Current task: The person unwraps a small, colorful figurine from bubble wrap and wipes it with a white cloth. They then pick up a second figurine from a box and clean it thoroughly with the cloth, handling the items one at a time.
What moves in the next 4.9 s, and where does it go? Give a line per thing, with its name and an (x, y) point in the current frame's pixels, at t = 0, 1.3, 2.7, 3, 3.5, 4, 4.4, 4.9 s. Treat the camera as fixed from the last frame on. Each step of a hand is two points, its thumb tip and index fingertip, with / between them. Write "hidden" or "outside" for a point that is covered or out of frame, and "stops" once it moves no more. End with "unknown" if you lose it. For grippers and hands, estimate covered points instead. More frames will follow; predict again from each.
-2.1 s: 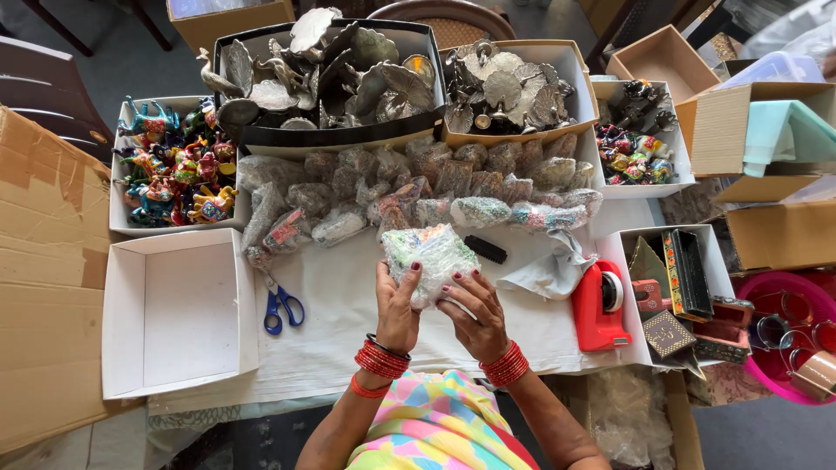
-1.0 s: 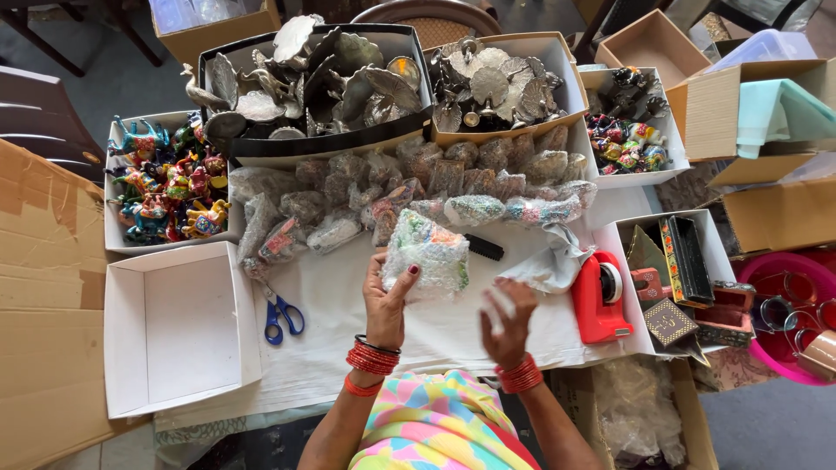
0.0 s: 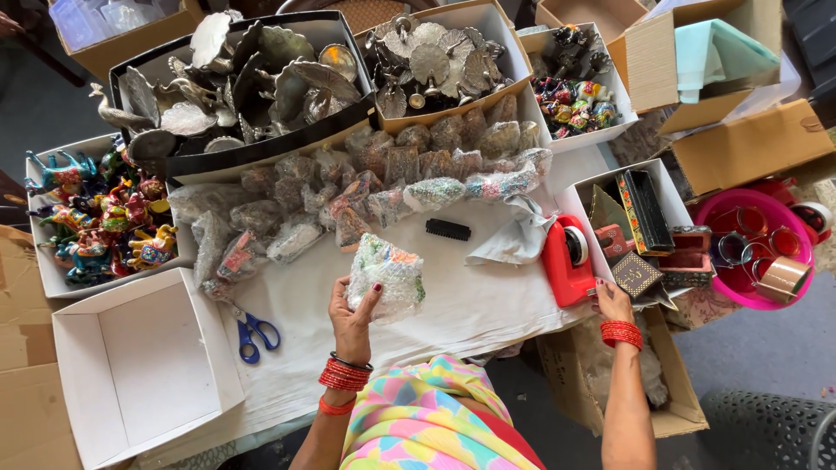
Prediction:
bubble-wrapped green and orange figurine: (385, 277) (389, 277) (388, 276) (393, 276) (407, 284) stops
left hand: (377, 288)/(365, 278) (379, 288)/(368, 279) (385, 290)/(371, 278) (388, 285)/(380, 274) (407, 295)/(396, 279) stops
right hand: (599, 282)/(600, 280) (600, 297)/(596, 297) (586, 310)/(584, 312) (553, 326)/(549, 322) (435, 291)/(426, 286) (423, 284)/(413, 279) (421, 283)/(410, 276) (414, 288)/(405, 274)

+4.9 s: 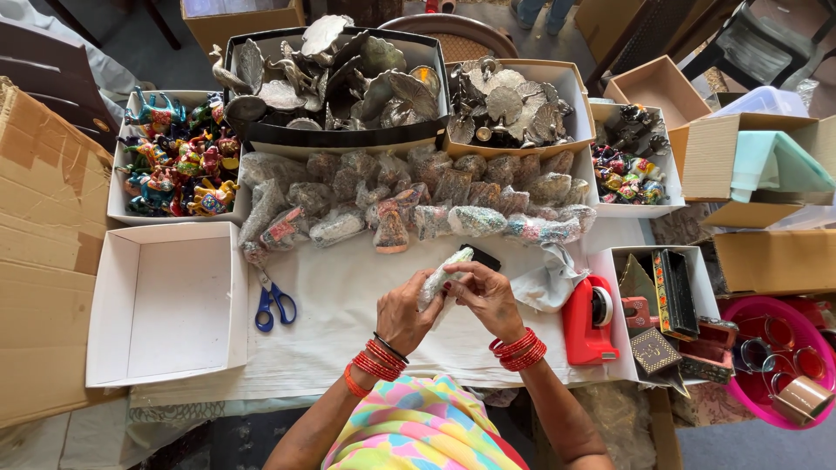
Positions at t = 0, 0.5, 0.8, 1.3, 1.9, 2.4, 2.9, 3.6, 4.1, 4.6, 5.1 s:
bubble-wrapped green and orange figurine: (444, 279) (449, 280) (448, 279) (441, 275) (443, 276) (439, 278) (438, 282) (448, 268) (422, 273) (383, 269) (295, 258)
left hand: (441, 293)/(435, 272) (443, 297)/(440, 274) (437, 298)/(440, 273) (432, 299)/(437, 274) (439, 292)/(435, 270) (432, 284)/(424, 258) (430, 280)/(422, 258) (457, 323)/(447, 277) (433, 296)/(414, 265) (382, 286)/(372, 264) (299, 271)/(283, 254)
right hand: (451, 287)/(446, 271) (450, 285)/(455, 272) (449, 284)/(468, 266) (446, 286)/(483, 238) (450, 283)/(482, 240) (449, 318)/(457, 272) (461, 287)/(470, 247) (458, 289)/(460, 268) (468, 302)/(444, 272) (464, 297)/(453, 290) (460, 336)/(455, 330)

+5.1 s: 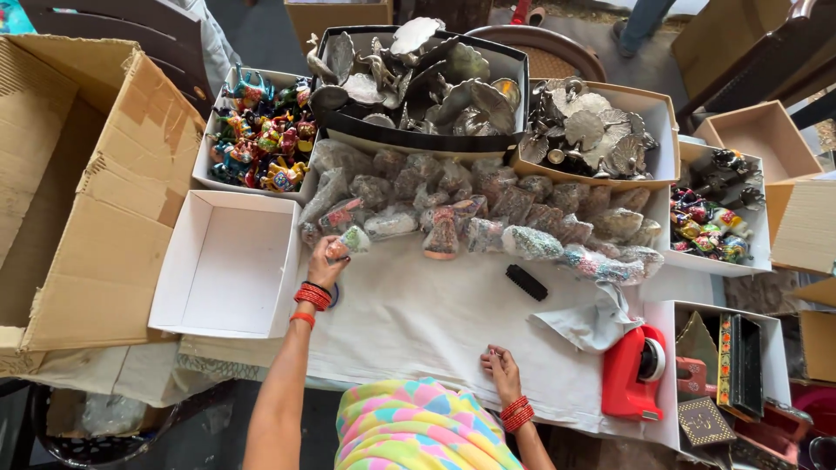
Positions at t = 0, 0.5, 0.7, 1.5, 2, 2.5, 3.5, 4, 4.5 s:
white cloth: (590, 321) (590, 321) (590, 321) (590, 321) (590, 321) (590, 321) (590, 321) (590, 321) (574, 307)
left hand: (349, 258)/(338, 239) (334, 261)/(324, 235) (335, 261)/(312, 238) (328, 258)/(310, 236) (373, 276)/(361, 261) (472, 408)/(482, 396) outside outside/(620, 466) outside
right hand: (493, 352)/(489, 345) (492, 356)/(488, 349) (492, 357)/(489, 351) (490, 359)/(487, 351) (463, 418)/(447, 398) (508, 397)/(499, 383) (585, 421)/(591, 400) (585, 355)/(590, 338) (571, 322)/(601, 292)

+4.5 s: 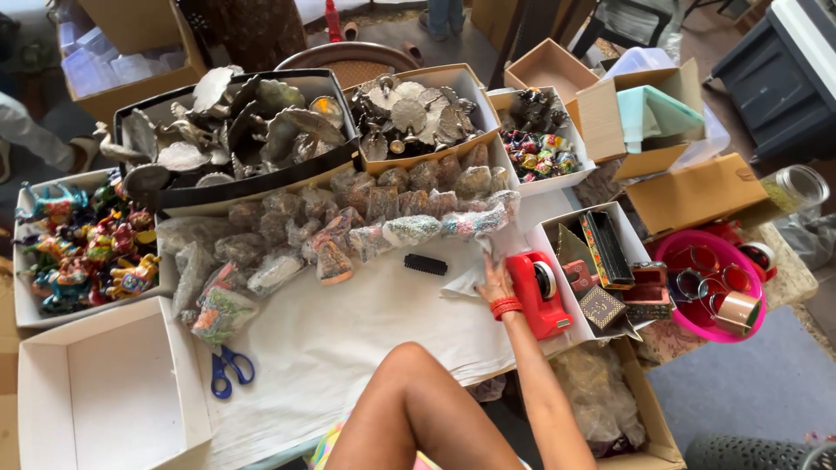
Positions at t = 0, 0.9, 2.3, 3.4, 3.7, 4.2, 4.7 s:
white cloth: (473, 272) (465, 305) (465, 305) (465, 305) (413, 298) (439, 294) (429, 286)
white, yellow and red figurine: hidden hidden (539, 136) (314, 329) (273, 342) (284, 348) (314, 327)
left hand: outside (411, 293)/(391, 278) (404, 288)/(389, 272) (294, 320)/(314, 297) (262, 327)/(304, 322) (266, 337)/(328, 315) (295, 322)/(306, 316)
right hand: (476, 286)/(487, 249) (537, 205)/(535, 195) (555, 139)/(556, 130) (327, 320)/(315, 318) (375, 310)/(398, 277) (411, 339)/(415, 313) (426, 313)/(424, 308)

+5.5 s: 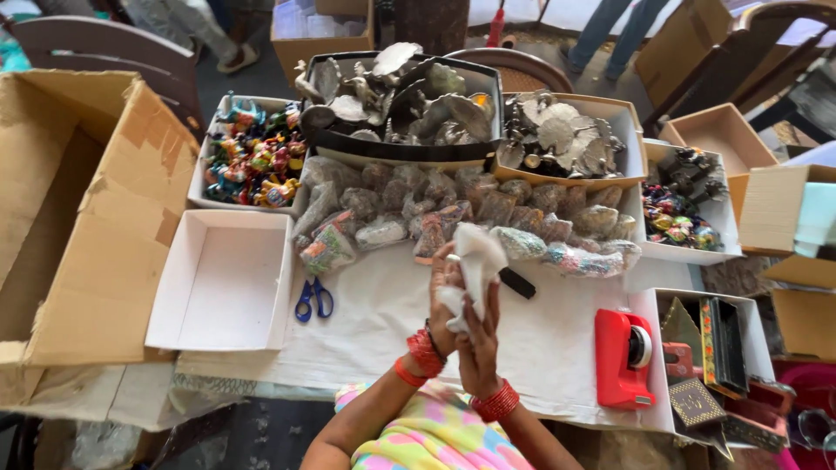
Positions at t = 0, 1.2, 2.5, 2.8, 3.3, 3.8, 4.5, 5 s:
white cloth: (474, 270) (475, 249) (477, 256) (474, 253) (471, 258) (462, 265) (477, 250) (474, 256)
white, yellow and red figurine: hidden hidden (470, 280) (483, 297) (463, 277) (451, 260) (484, 289) (482, 291)
left hand: (475, 282)/(462, 244) (470, 272)/(470, 247) (464, 268)/(477, 252) (469, 281)/(479, 263) (463, 276)/(463, 264) (446, 267)/(455, 265) (482, 285)/(487, 283) (471, 281)/(474, 263)
right hand: (463, 325)/(467, 295) (507, 284)/(511, 247) (510, 288)/(505, 259) (523, 265)/(499, 243) (479, 302)/(483, 277) (467, 320)/(468, 287) (518, 271)/(489, 268) (514, 267)/(494, 243)

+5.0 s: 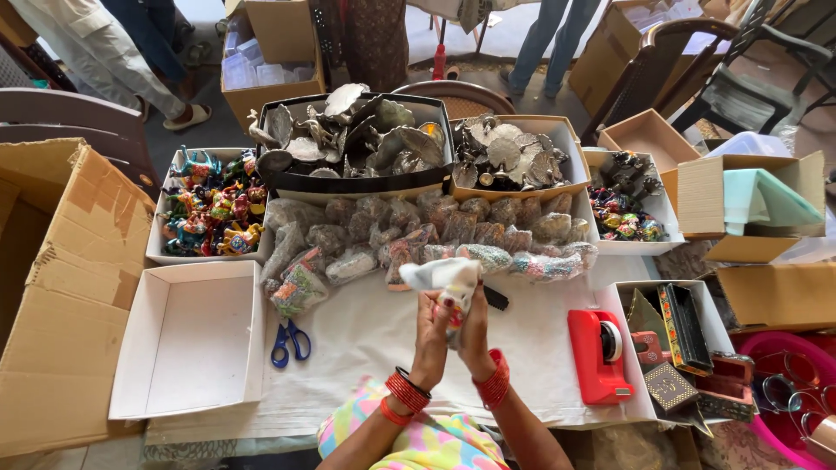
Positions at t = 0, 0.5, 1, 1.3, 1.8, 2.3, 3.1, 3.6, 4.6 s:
white cloth: (444, 278) (455, 268) (466, 275) (432, 322) (453, 289) (460, 266) (490, 337) (464, 340) (414, 315)
white, yellow and red figurine: (452, 311) (459, 306) (458, 300) (439, 277) (442, 287) (445, 297) (414, 309) (429, 320) hidden
left hand: (439, 302)/(442, 284) (449, 303)/(451, 299) (445, 300)/(447, 300) (422, 297)/(425, 274) (433, 287)/(443, 287) (438, 288)/(446, 291) (422, 323)/(409, 313) (420, 330)/(426, 314) (413, 337)/(410, 321)
right hand: (480, 283)/(459, 262) (478, 282)/(460, 269) (484, 296)/(458, 286) (453, 332)/(450, 301) (454, 315)/(449, 294) (462, 281)/(445, 279) (496, 330)/(517, 316) (486, 368)/(473, 353) (437, 340)/(416, 318)

